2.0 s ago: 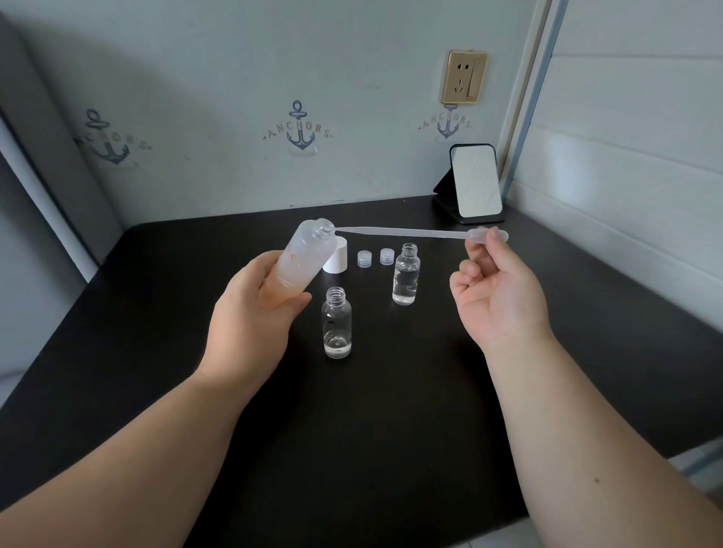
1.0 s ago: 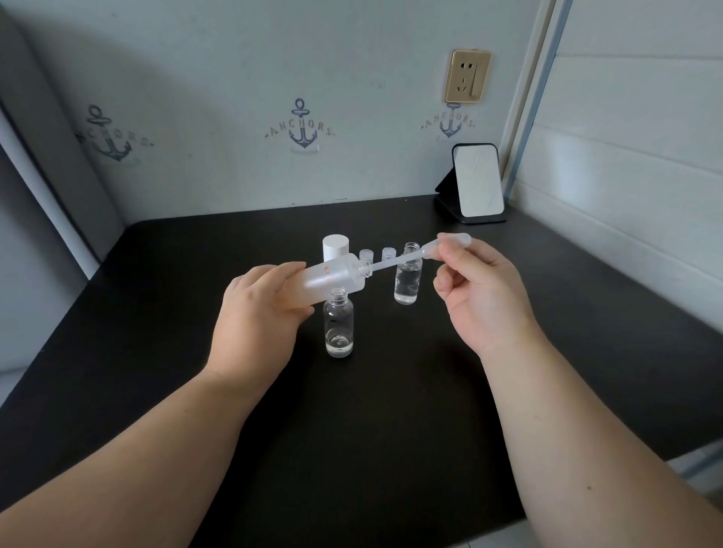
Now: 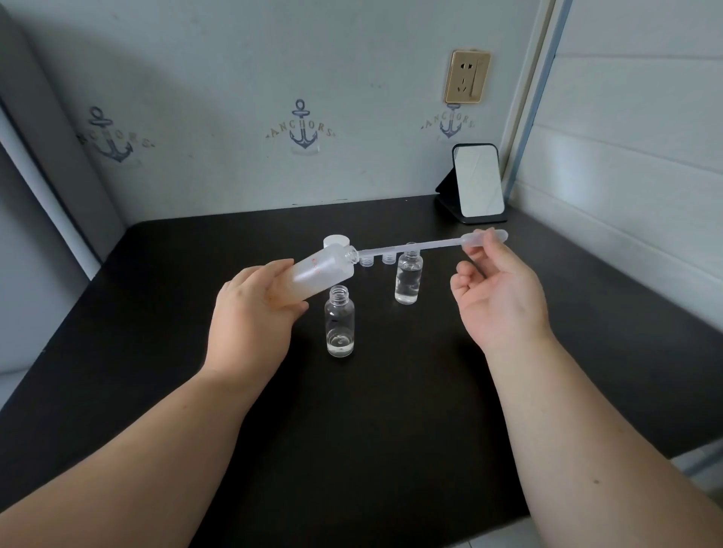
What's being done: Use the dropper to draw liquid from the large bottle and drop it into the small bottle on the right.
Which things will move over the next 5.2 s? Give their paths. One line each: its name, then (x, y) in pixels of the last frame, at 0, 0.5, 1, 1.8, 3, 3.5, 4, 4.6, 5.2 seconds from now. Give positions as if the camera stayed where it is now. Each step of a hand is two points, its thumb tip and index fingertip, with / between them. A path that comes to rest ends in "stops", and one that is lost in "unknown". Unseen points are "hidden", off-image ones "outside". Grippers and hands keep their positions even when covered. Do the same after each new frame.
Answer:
large frosted orange-tinted bottle: (312, 275) (286, 257) (281, 265) (281, 263) (281, 263) (281, 263) (281, 263) (282, 266) (301, 266)
plastic dropper: (424, 245) (429, 247) (427, 263) (429, 263) (429, 264) (425, 258) (427, 253) (421, 243) (426, 235)
left hand: (298, 303)/(288, 259) (298, 284)/(276, 258) (301, 282)/(270, 256) (330, 314)/(335, 292) (344, 339)/(344, 310) (355, 337)/(345, 308) (323, 287)/(325, 298) (302, 284)/(283, 263) (303, 294)/(301, 263)
right hand: (479, 234)/(469, 240) (487, 237)/(482, 244) (480, 238)/(479, 247) (479, 238)/(480, 246) (479, 237)/(482, 241) (481, 237)/(476, 239) (483, 236)/(478, 242) (477, 234)/(475, 239) (486, 230)/(488, 238)

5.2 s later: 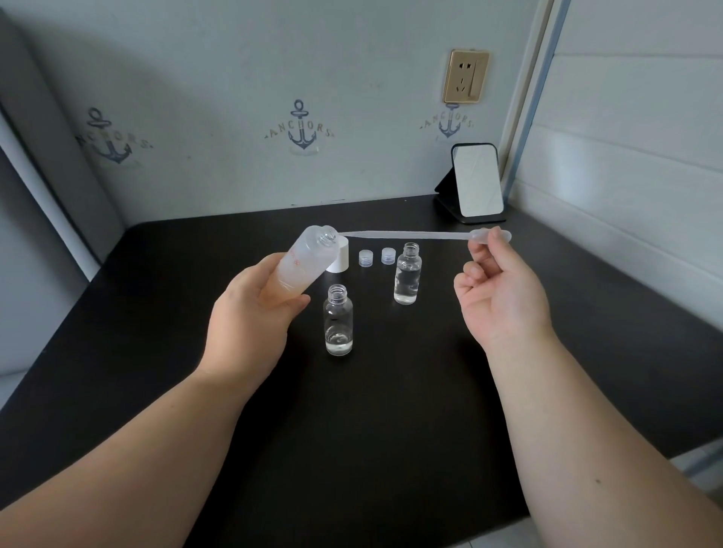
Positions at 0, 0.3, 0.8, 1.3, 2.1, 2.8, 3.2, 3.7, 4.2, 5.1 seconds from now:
large frosted orange-tinted bottle: (299, 267) (303, 272) (315, 283) (320, 284) (307, 274) (277, 260) stops
plastic dropper: (425, 235) (427, 243) (400, 260) (377, 270) (423, 243) (424, 259) (425, 263) stops
left hand: (302, 294)/(299, 263) (293, 299)/(291, 265) (301, 308)/(294, 263) (303, 310)/(300, 265) (296, 298)/(285, 259) (297, 283)/(270, 261) (299, 279)/(268, 261) (275, 284)/(282, 271) (362, 339)/(348, 306) (347, 337)/(353, 303)
right hand: (485, 229)/(487, 238) (479, 237)/(480, 239) (444, 247)/(442, 244) (413, 261)/(407, 257) (475, 235)/(468, 241) (480, 239)/(477, 247) (474, 243)/(478, 246) (480, 237)/(475, 243) stops

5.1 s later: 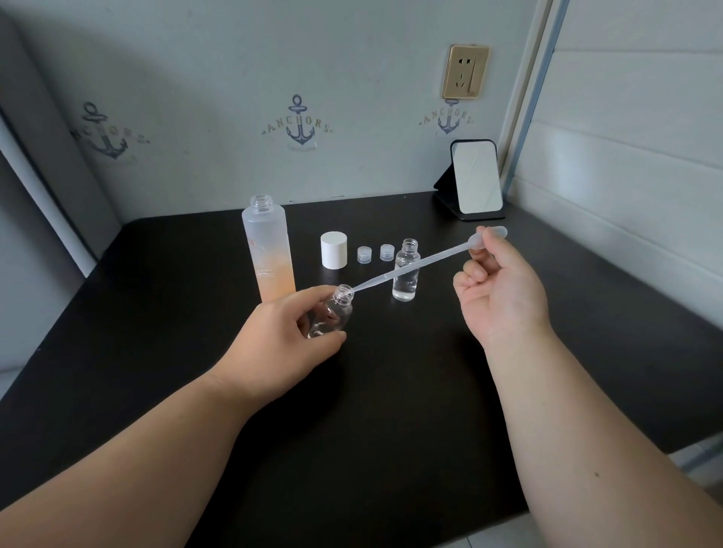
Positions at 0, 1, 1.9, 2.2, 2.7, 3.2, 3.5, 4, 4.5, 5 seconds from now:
large frosted orange-tinted bottle: (271, 259) (271, 259) (271, 259) (272, 258) (296, 257) (305, 263) (303, 268) (314, 279) stops
plastic dropper: (426, 261) (427, 257) (422, 249) (419, 248) (422, 230) (424, 231) (428, 239) (397, 255) (374, 265) (389, 256)
left hand: (345, 334)/(351, 300) (346, 333)/(352, 299) (260, 266)/(252, 255) (301, 278)/(262, 247) (310, 288)/(300, 258) (310, 293)/(311, 260) (295, 296)/(295, 260) (297, 304)/(293, 255) stops
right hand: (476, 231)/(477, 240) (476, 232)/(481, 236) (476, 235)/(477, 239) (472, 236)/(473, 240) (483, 230)/(487, 235) (482, 228)/(485, 234) (483, 230)/(486, 234) (442, 244)/(440, 238) (409, 258)/(401, 256) (433, 244)/(426, 241)

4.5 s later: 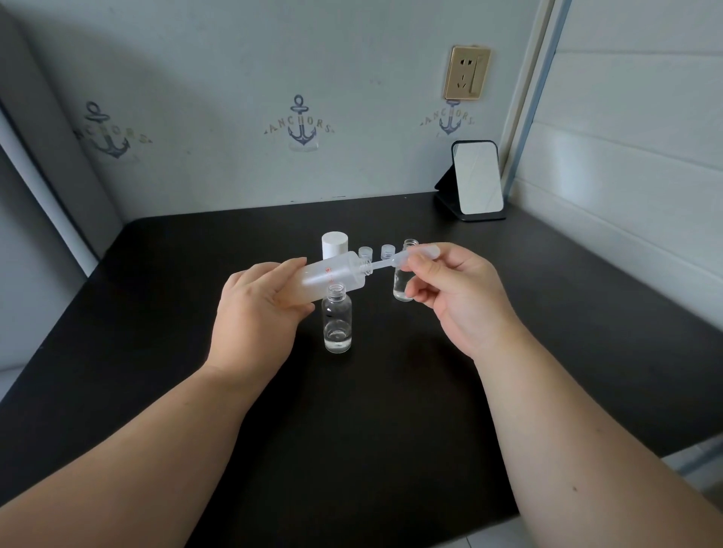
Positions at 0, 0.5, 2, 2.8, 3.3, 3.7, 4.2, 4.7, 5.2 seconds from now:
large frosted orange-tinted bottle: (319, 280) (316, 278) (278, 260) stops
plastic dropper: (375, 266) (390, 256) (424, 258) (423, 258) (425, 261) (426, 260) (426, 261) (426, 259) (422, 254)
left hand: (303, 304)/(300, 258) (301, 304)/(296, 256) (295, 274)/(260, 246) (351, 322)/(338, 285) (338, 332)/(340, 309) (337, 334)/(340, 306) (338, 333)/(340, 304) (344, 332)/(342, 304) (352, 334)/(338, 308)
right hand: (411, 258)/(402, 256) (434, 245)/(427, 242) (477, 233)/(471, 241) (475, 234)/(472, 241) (477, 235)/(475, 239) (476, 235)/(476, 241) (475, 234)/(479, 237) (477, 235)/(478, 235) (477, 235)/(474, 240)

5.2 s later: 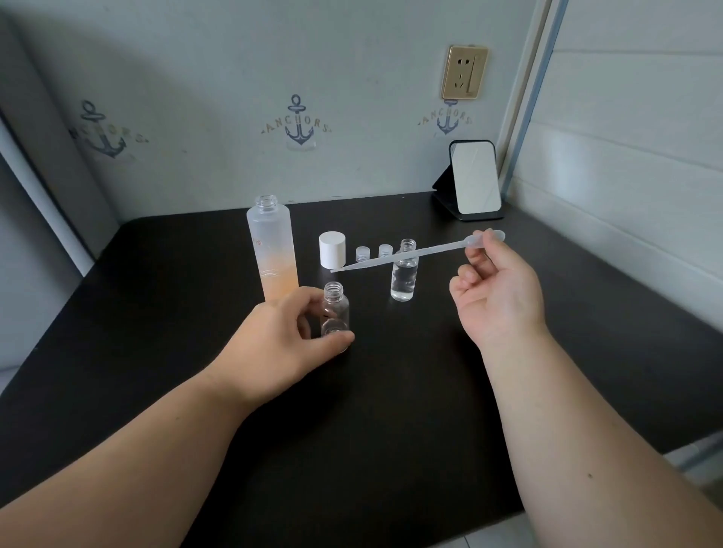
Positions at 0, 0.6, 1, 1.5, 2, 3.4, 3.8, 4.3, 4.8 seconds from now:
large frosted orange-tinted bottle: (275, 260) (275, 258) (292, 257) (299, 263) (311, 277) (309, 273) (287, 250) (281, 259) (281, 260)
plastic dropper: (419, 253) (418, 245) (417, 225) (424, 233) (406, 250) (408, 243) (423, 234) (421, 256) (423, 259)
left hand: (349, 333)/(335, 308) (300, 279)/(262, 245) (304, 286)/(296, 257) (296, 291)/(293, 257) (295, 302)/(293, 257) (292, 297)/(282, 252) (291, 282)/(281, 260) (300, 282)/(272, 255) (288, 271)/(268, 249)
right hand: (475, 234)/(471, 239) (473, 234)/(471, 240) (480, 229)/(485, 235) (480, 231)/(477, 235) (451, 240)/(449, 240) (460, 233)/(449, 238) (482, 231)/(485, 235) (478, 234)/(480, 242) (475, 235)/(475, 243)

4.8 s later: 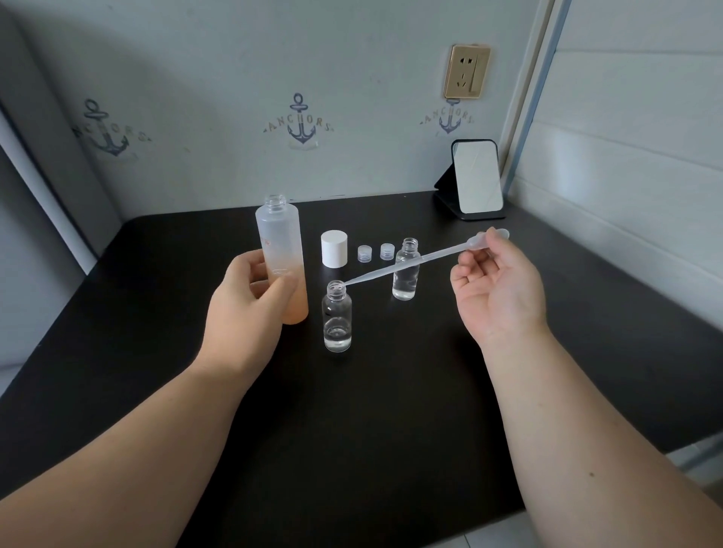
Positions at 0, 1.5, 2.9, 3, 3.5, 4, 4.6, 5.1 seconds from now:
large frosted orange-tinted bottle: (284, 259) (284, 259) (284, 259) (284, 259) (282, 259) (301, 257) (305, 265) (321, 279)
plastic dropper: (425, 259) (428, 260) (424, 257) (425, 258) (422, 254) (424, 232) (428, 238) (407, 253)
left hand: (290, 270)/(270, 248) (340, 332)/(345, 305) (359, 339)/(343, 308) (353, 319)/(342, 298) (304, 284)/(271, 244) (310, 289)/(299, 253) (296, 295)/(294, 254) (300, 306)/(298, 259)
right hand: (477, 234)/(476, 242) (478, 233)/(479, 240) (475, 239)/(477, 243) (476, 239)/(477, 243) (477, 237)/(479, 241) (484, 231)/(492, 237) (482, 234)/(490, 237) (451, 239)/(452, 236)

